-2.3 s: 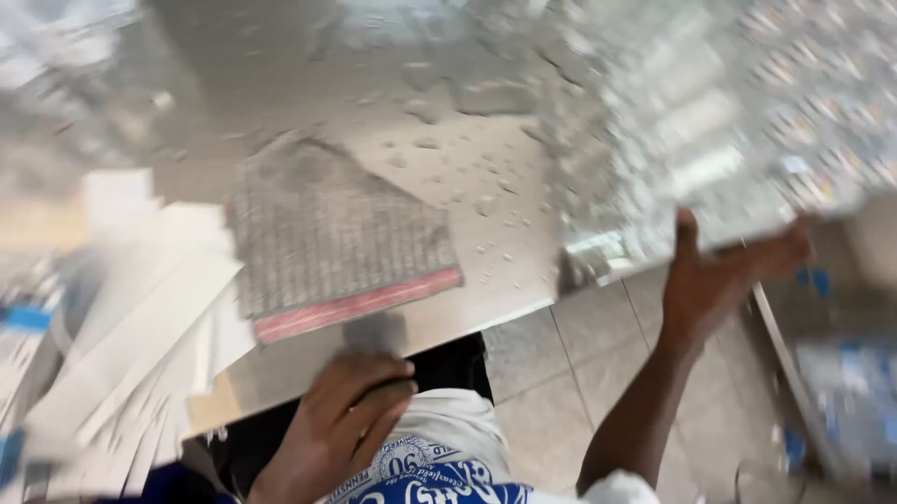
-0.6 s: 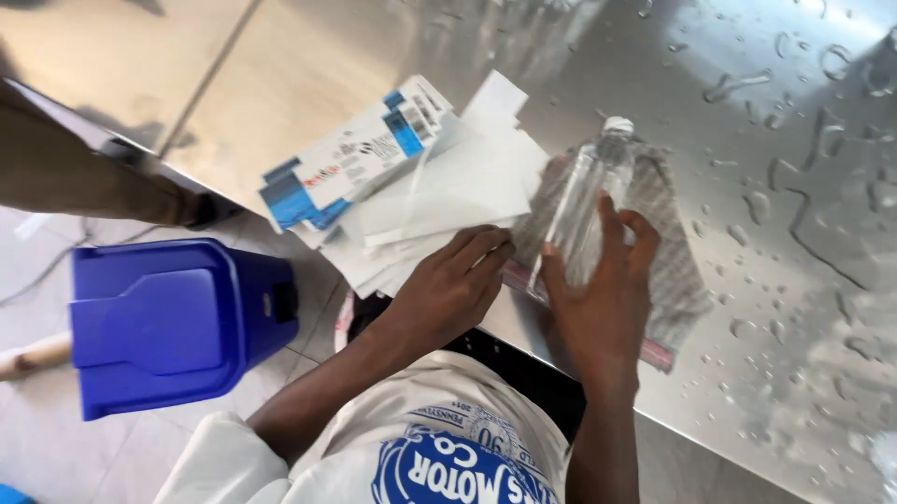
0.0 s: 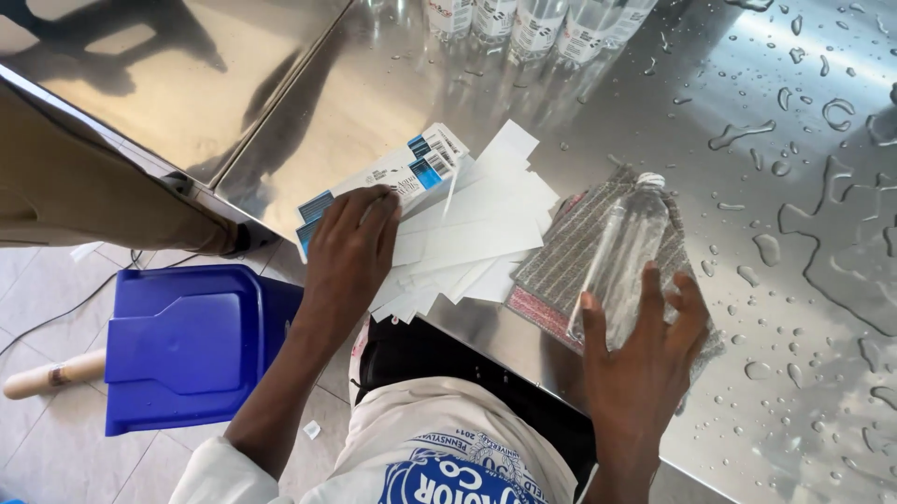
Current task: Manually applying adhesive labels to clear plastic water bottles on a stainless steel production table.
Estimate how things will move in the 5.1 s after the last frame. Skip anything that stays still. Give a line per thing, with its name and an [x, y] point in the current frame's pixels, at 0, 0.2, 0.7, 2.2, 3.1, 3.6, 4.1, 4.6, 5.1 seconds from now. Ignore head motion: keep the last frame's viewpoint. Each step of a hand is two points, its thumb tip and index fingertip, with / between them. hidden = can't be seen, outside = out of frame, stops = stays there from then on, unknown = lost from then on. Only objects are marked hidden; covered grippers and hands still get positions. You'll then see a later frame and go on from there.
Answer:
blue and white adhesive label: [381, 182] [384, 180] [387, 180] [570, 343] [571, 343] [559, 333] [592, 312] [586, 312] [676, 286]
left hand: [398, 211]/[397, 200] [393, 206]/[395, 202] [369, 211]/[402, 183] [559, 323]/[565, 314] [553, 310]/[560, 294] [580, 332]/[570, 268] [536, 407]/[580, 347] [520, 342]/[569, 313] [366, 214]/[389, 184]
right hand: [590, 298]/[648, 269] [582, 308]/[631, 274] [552, 306]/[583, 283] [567, 338]/[577, 318] [637, 347]/[647, 346] [611, 346]/[612, 330] [613, 368]/[622, 370] [547, 355]/[544, 343] [784, 343]/[794, 318]

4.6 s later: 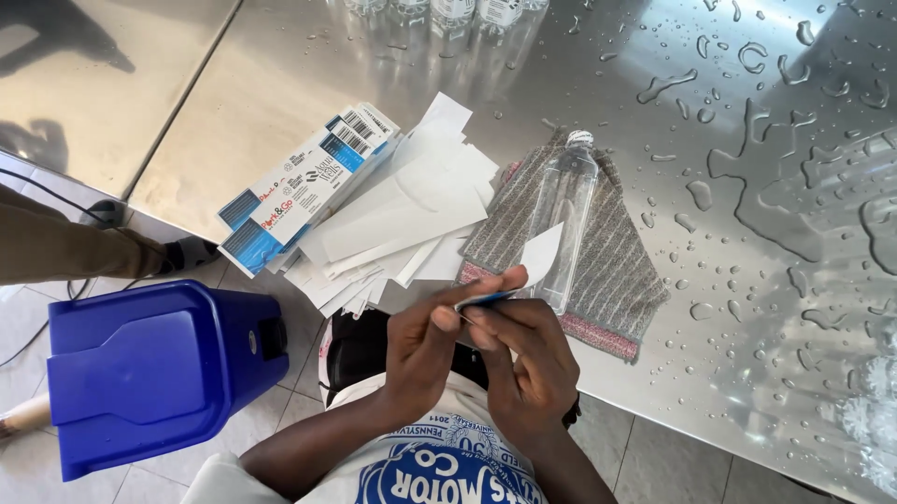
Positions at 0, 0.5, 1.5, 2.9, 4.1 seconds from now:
blue and white adhesive label: [519, 277] [605, 240] [529, 314] [561, 274] [580, 316]
left hand: [447, 316]/[495, 280] [280, 207]/[304, 173] [493, 278]/[491, 265] [536, 252]/[528, 229] [488, 263]/[504, 155]
right hand: [481, 326]/[477, 314] [701, 280]/[710, 255] [604, 376]/[581, 370] [583, 289]/[593, 279] [573, 370]/[642, 313]

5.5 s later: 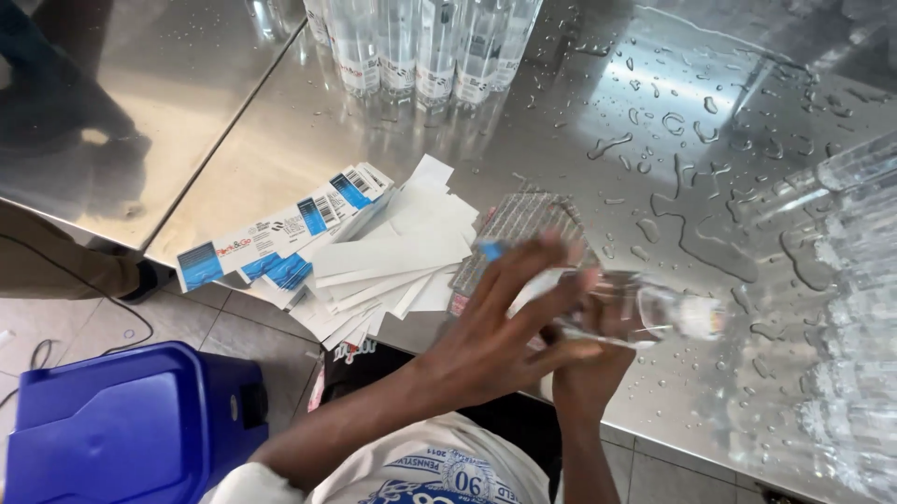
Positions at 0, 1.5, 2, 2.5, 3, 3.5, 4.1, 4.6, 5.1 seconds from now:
clear plastic water bottle: hidden hidden hidden [711, 355] [555, 280] [546, 279] [549, 263] stops
blue and white adhesive label: [259, 238] [259, 238] [259, 238] [259, 238] [267, 246] [316, 218] [511, 318] [537, 343] [554, 351]
right hand: [527, 312]/[587, 261] outside outside [769, 425]/[756, 331] [541, 227]/[570, 212] [533, 231]/[578, 192] [519, 321]/[519, 285] [525, 334]/[533, 318] [529, 340]/[541, 326]

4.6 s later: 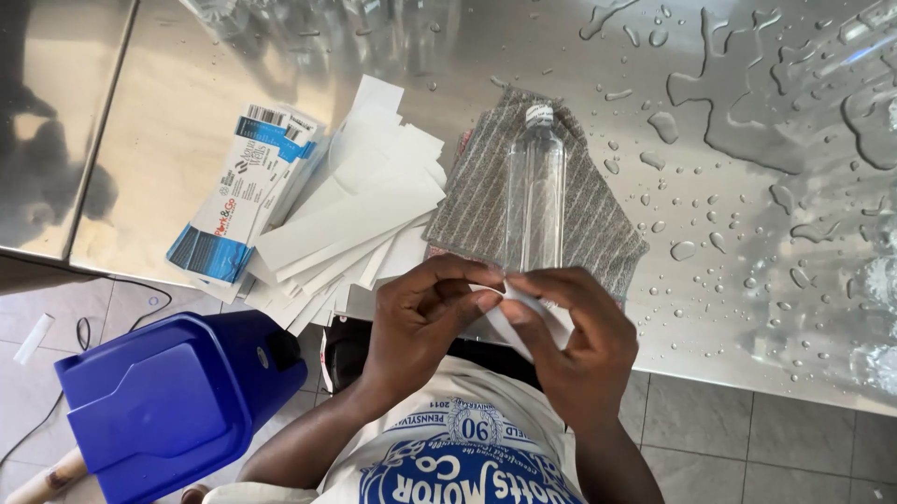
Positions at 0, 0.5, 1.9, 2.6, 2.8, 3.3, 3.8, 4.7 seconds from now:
blue and white adhesive label: [521, 311] [544, 316] [513, 283] [580, 245] [616, 235] [667, 256] [502, 276] [469, 294]
white label backing strip: hidden hidden hidden [391, 230] [349, 210] [359, 203] stops
left hand: [492, 299]/[493, 280] [505, 308]/[508, 294] [454, 394]/[489, 317] [350, 271]/[344, 260] [244, 213]/[262, 212] [327, 215]/[297, 191] [502, 319]/[509, 281] [331, 243]/[364, 240]
right hand: [506, 302]/[515, 280] [510, 311]/[525, 289] [544, 336]/[546, 331] [671, 268]/[674, 257] [739, 260]/[729, 232] [702, 314]/[723, 282] [554, 315]/[537, 288] [552, 309]/[556, 278]

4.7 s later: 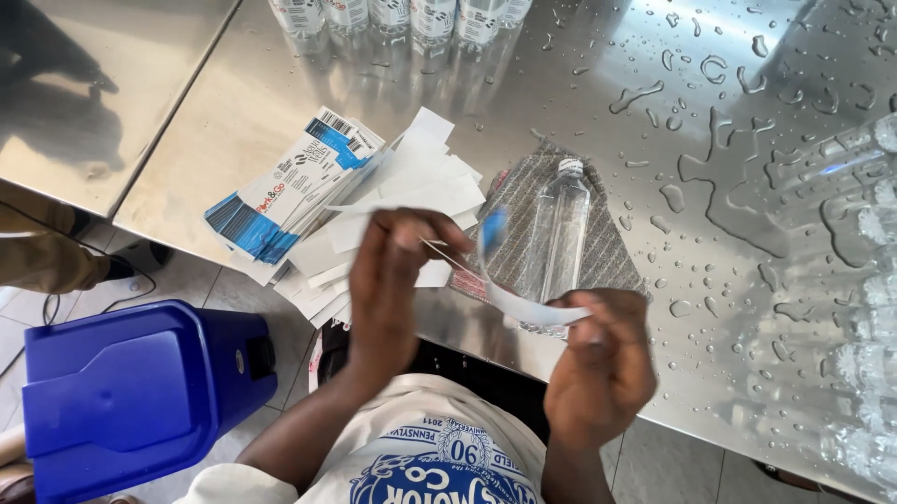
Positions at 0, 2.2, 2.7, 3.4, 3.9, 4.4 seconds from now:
blue and white adhesive label: [516, 301] [439, 289] [438, 290] [524, 280] [562, 294] [550, 297]
left hand: [410, 233]/[431, 238] [432, 308]/[438, 269] [421, 298]/[431, 258] [478, 271]/[477, 259] [539, 292]/[502, 322] [540, 269]/[525, 250]

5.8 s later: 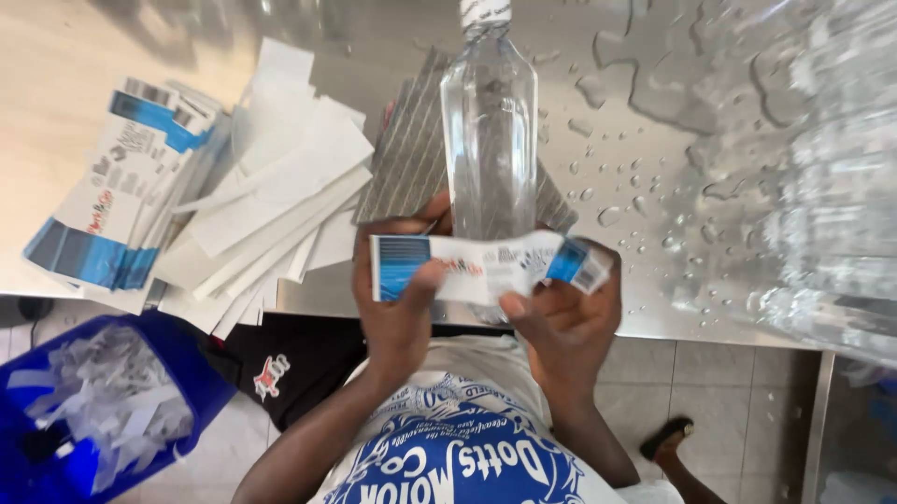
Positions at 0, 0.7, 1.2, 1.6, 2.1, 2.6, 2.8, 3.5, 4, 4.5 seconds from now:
clear plastic water bottle: [489, 161] [306, 294] [392, 254] [532, 143] [500, 246] [439, 34] outside outside stops
blue and white adhesive label: [486, 269] [400, 310] [413, 332] [373, 181] [366, 222] [377, 114] outside outside stops
pile of white backing papers: [276, 196] [276, 196] [276, 196] [276, 196] [276, 196] [276, 196] [276, 196] [277, 228] [282, 223] [283, 234]
left hand: [416, 269]/[404, 205] [363, 320]/[303, 240] [422, 357]/[387, 208] [477, 298]/[435, 280] [368, 257]/[325, 240] [364, 218]/[317, 165] [314, 322]/[323, 307] [159, 302]/[81, 296] [322, 343]/[309, 310] [331, 356]/[317, 331]
right hand: [491, 299]/[564, 240] [403, 358]/[428, 270] [420, 357]/[424, 247] [445, 210]/[505, 100] [425, 303]/[446, 199] [409, 118]/outside outside [353, 273]/[226, 208] [347, 261]/[209, 201] [338, 259]/[218, 213]

